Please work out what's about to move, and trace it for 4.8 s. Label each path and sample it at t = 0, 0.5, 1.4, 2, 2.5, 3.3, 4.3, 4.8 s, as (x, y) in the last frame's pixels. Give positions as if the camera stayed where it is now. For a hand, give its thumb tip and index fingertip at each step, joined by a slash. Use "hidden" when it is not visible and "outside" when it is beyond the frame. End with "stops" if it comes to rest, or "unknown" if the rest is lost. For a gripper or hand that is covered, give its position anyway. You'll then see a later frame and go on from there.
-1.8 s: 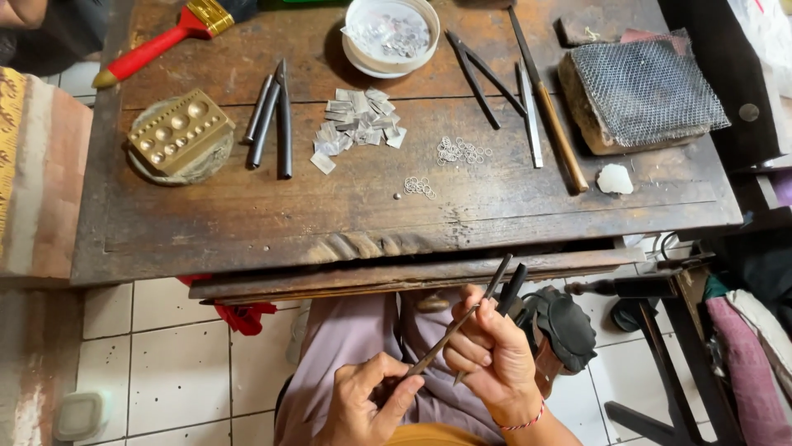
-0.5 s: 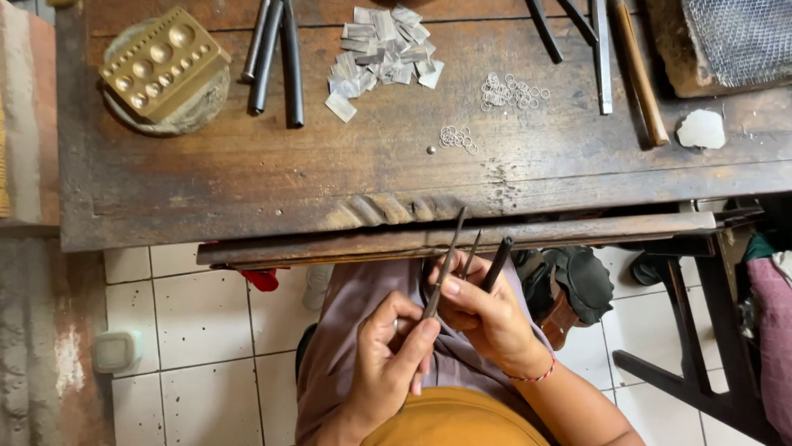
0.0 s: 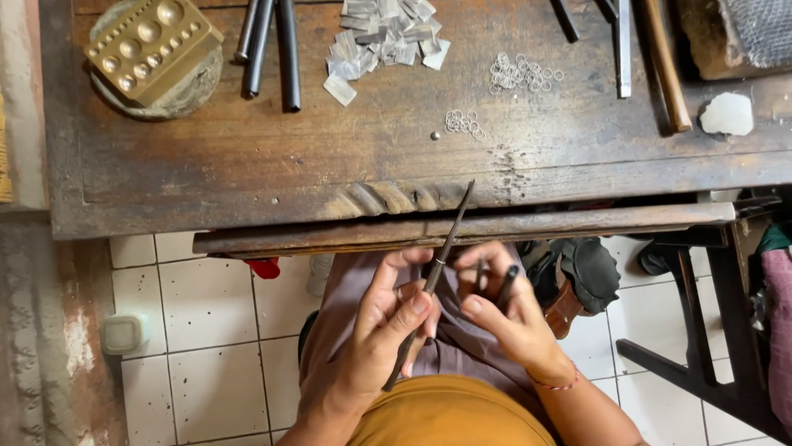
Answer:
tapered metal mandrel: (429, 285) (423, 259) (422, 261) (423, 274) (424, 266) (421, 264) (433, 249) (430, 255)
black-handled pliers: (500, 292) (491, 276) (455, 235) (438, 242) (460, 251) (450, 250) (484, 223) (488, 235)
small silver ring: (439, 261) (431, 240) hidden hidden hidden hidden hidden hidden
left hand: (425, 295)/(430, 261) (423, 282)/(426, 237) (414, 271)/(427, 232) (420, 287)/(431, 248) (432, 290)/(428, 238) (420, 260)/(434, 226) (429, 264)/(435, 237) (424, 266)/(436, 240)
right hand: (462, 299)/(461, 274) (464, 282)/(478, 233) (459, 249)/(457, 203) (454, 264)/(448, 226) (460, 271)/(448, 208) (457, 265)/(453, 209) (467, 243)/(454, 175) (461, 248)/(444, 181)

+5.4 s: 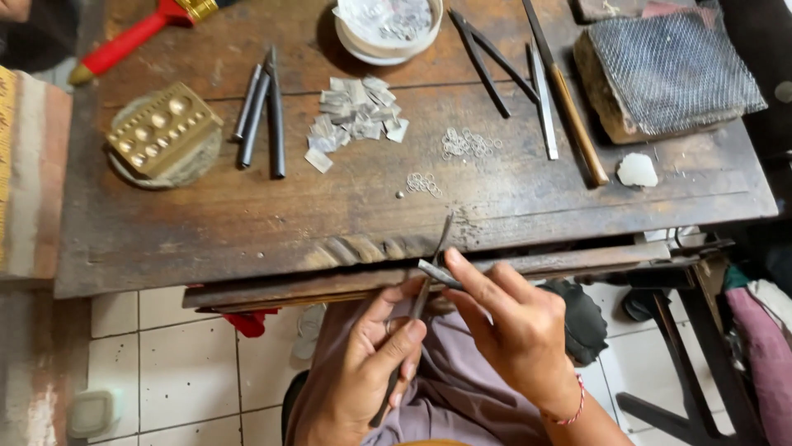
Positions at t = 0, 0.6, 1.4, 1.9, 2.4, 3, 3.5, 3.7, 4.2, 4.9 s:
tapered metal mandrel: (415, 316) (417, 313) (412, 301) stops
black-handled pliers: (455, 282) (435, 291) (456, 287) (451, 289) (432, 293) (456, 289) (479, 287) (473, 281) (462, 280) (478, 284)
left hand: (418, 323)/(424, 284) (418, 322)/(427, 289) (405, 309)/(421, 280) (418, 317)/(419, 273) (410, 308)/(419, 283) (405, 308)/(418, 283) (415, 310)/(418, 266) (421, 315)/(413, 260) (414, 306)/(418, 286) (410, 304)/(425, 277)
right hand: (450, 294)/(447, 258) (454, 306)/(451, 282) (455, 299)/(464, 267) (461, 296)/(455, 253) (446, 305)/(428, 260) (453, 291)/(462, 268) (454, 288)/(460, 234) (453, 289)/(440, 230) (437, 291)/(410, 231) (447, 295)/(448, 241)

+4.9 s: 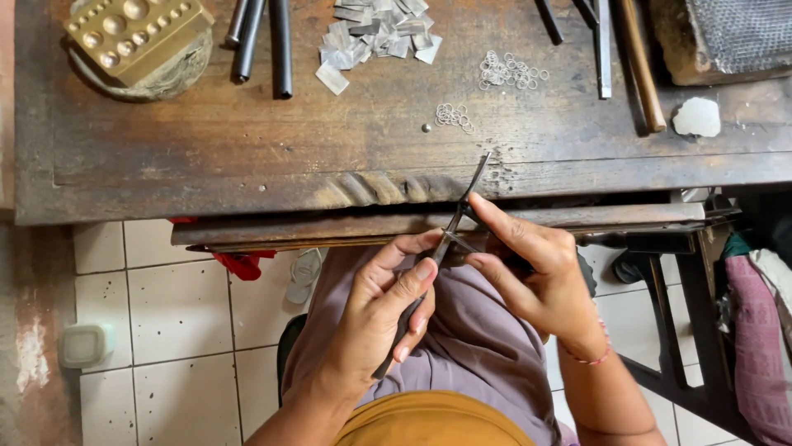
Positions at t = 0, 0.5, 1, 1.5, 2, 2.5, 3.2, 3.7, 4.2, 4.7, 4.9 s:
tapered metal mandrel: (434, 261) (442, 260) (435, 268) (438, 268) (439, 258) (447, 268) (458, 267) (461, 262) (453, 273) (434, 281) (426, 289)
black-handled pliers: (505, 250) (502, 252) (523, 255) (497, 261) (545, 243) (506, 253) (516, 258) (518, 251) (513, 264) (495, 277) (490, 286)
left hand: (429, 268)/(445, 239) (443, 271)/(443, 247) (425, 272)/(441, 250) (435, 278)/(443, 253) (440, 277)/(442, 242) (454, 285)/(448, 257) (457, 284)/(461, 255) (470, 282)/(464, 260) (456, 290)/(456, 258) (434, 295)/(438, 265) (422, 293)/(436, 260)
right hand: (468, 260)/(476, 202) (474, 260)/(450, 193) (485, 260)/(508, 204) (466, 270)/(478, 214) (526, 251)/(526, 197) (493, 263)/(467, 205) (487, 268)/(490, 209) (500, 263)/(472, 196) (490, 274)/(490, 218) (467, 282)/(478, 231) (465, 290)/(478, 234)

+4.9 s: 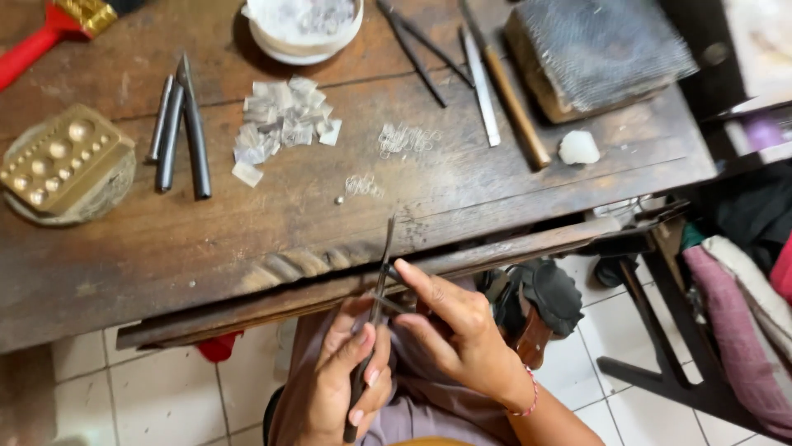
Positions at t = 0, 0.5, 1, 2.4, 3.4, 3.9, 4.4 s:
tapered metal mandrel: (372, 322) (380, 312) (386, 304) (389, 308) (383, 298) (384, 307) (382, 308)
black-handled pliers: (423, 310) (413, 293) (437, 291) (462, 284) (448, 272) (409, 297) (391, 293)
left hand: (369, 327)/(379, 293) (384, 318)/(386, 305) (382, 315)/(391, 289) (379, 316)/(392, 286) (382, 316)/(384, 281) (388, 319)/(384, 290) (395, 321)/(384, 292)
right hand: (403, 317)/(403, 263) (411, 301)/(377, 249) (418, 303)/(414, 250) (430, 293)/(454, 243) (441, 282)/(433, 239) (422, 306)/(401, 268) (418, 302)/(388, 266)

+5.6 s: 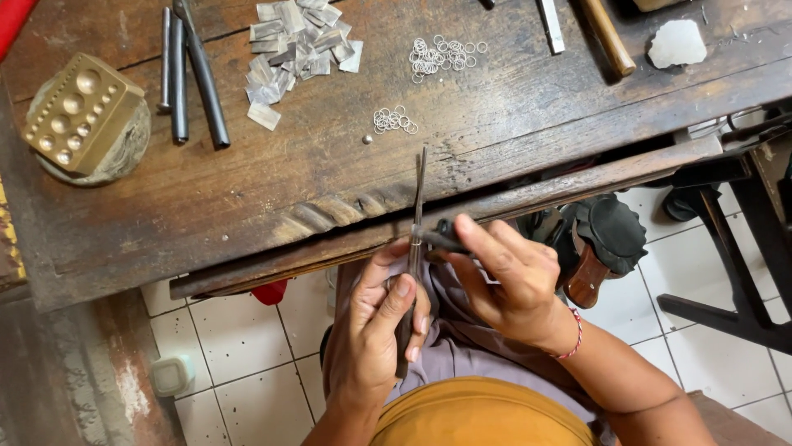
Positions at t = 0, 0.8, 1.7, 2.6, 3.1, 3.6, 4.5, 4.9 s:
tapered metal mandrel: (415, 261) (407, 262) (404, 260) (431, 285) (478, 301) (541, 283) (605, 266) (602, 258)
black-handled pliers: (454, 243) (443, 242) (456, 251) (501, 258) (584, 240) (465, 124) (578, 96) (536, 100)
small silver ring: (416, 242) hidden hidden (435, 265) hidden hidden hidden hidden
left hand: (407, 279)/(413, 239) (416, 280)/(410, 240) (391, 276)/(403, 239) (429, 309)/(424, 270) (483, 329)/(466, 290) (557, 335)/(562, 324) (603, 265)/(608, 263) (599, 266)/(599, 261)
right hand: (456, 252)/(462, 222) (446, 249)/(454, 226) (442, 256)/(467, 222) (457, 270)/(446, 252) (528, 240)/(514, 238) (454, 137)/(424, 107) (566, 98)/(529, 60) (513, 86)/(525, 83)

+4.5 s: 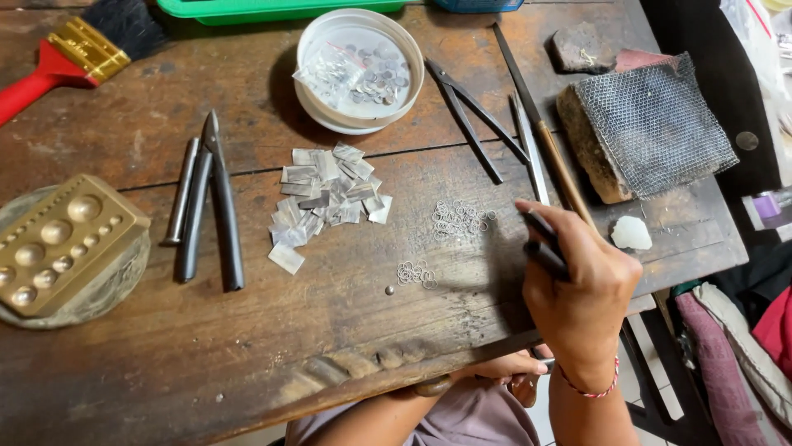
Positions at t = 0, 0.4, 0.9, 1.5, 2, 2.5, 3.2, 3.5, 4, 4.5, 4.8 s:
tapered metal mandrel: (544, 363) (541, 355) outside (422, 425) (451, 367) (450, 368) (421, 401) (402, 422) (410, 405) (407, 387) (395, 383)
black-handled pliers: (547, 248) (511, 241) (541, 289) (560, 325) (552, 319) (556, 324) (500, 357) (474, 383) (474, 367) (514, 348) (478, 348)
small silver ring: hidden hidden hidden hidden hidden hidden hidden (412, 405) (413, 385) (413, 367) (401, 357)
left hand: (543, 364)/(546, 360) (540, 364)/(538, 357) (461, 445)/outside outside/(418, 422) (433, 427)/(430, 393) (434, 421)/(432, 387) (421, 430)/(405, 418) (402, 444)/(392, 435) (425, 414)/(409, 430) (412, 410)/(403, 349) (398, 399)/(399, 345)
right hand: (536, 245)/(510, 214) (493, 227)/(502, 225) (531, 281)/(508, 260) (527, 282)/(519, 279) (509, 305)/(492, 309) (511, 312)/(496, 318) (448, 373)/(438, 364) (421, 411)/(395, 382) (428, 377)/(411, 378) (477, 347)/(471, 314) (459, 348)/(461, 334)

